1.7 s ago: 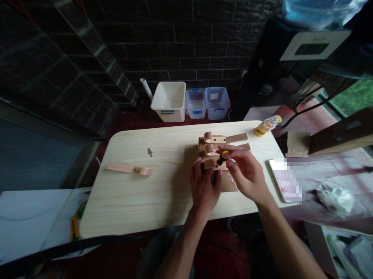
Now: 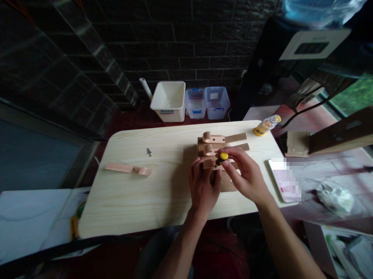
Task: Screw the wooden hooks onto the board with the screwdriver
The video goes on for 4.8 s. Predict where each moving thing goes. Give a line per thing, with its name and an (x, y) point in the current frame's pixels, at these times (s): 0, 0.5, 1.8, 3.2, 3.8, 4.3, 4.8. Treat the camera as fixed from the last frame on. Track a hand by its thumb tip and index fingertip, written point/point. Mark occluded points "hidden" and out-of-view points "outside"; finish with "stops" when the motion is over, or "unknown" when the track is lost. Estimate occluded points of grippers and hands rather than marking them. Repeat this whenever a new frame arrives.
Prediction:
right hand: (222, 165)/(218, 154) (225, 164)/(220, 156) (226, 164)/(225, 158) (235, 160)/(227, 154) stops

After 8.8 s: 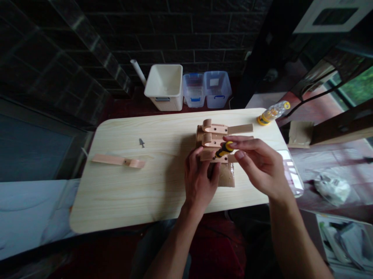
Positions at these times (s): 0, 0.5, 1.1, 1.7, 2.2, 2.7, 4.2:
right hand: (234, 156)/(229, 148) (225, 159)/(224, 153) stops

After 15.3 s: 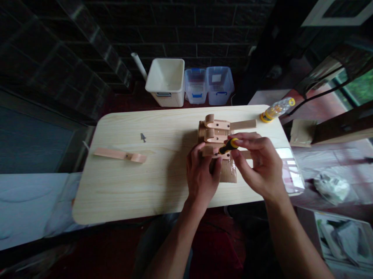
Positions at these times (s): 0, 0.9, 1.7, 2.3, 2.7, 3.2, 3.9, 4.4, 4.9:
right hand: (233, 156)/(235, 147) (231, 156)/(234, 148) (232, 155)/(235, 146) (232, 155)/(235, 146) (232, 155)/(235, 146) (231, 154)/(234, 146) (230, 155)/(234, 146) (229, 155)/(229, 142) (230, 154)/(231, 143)

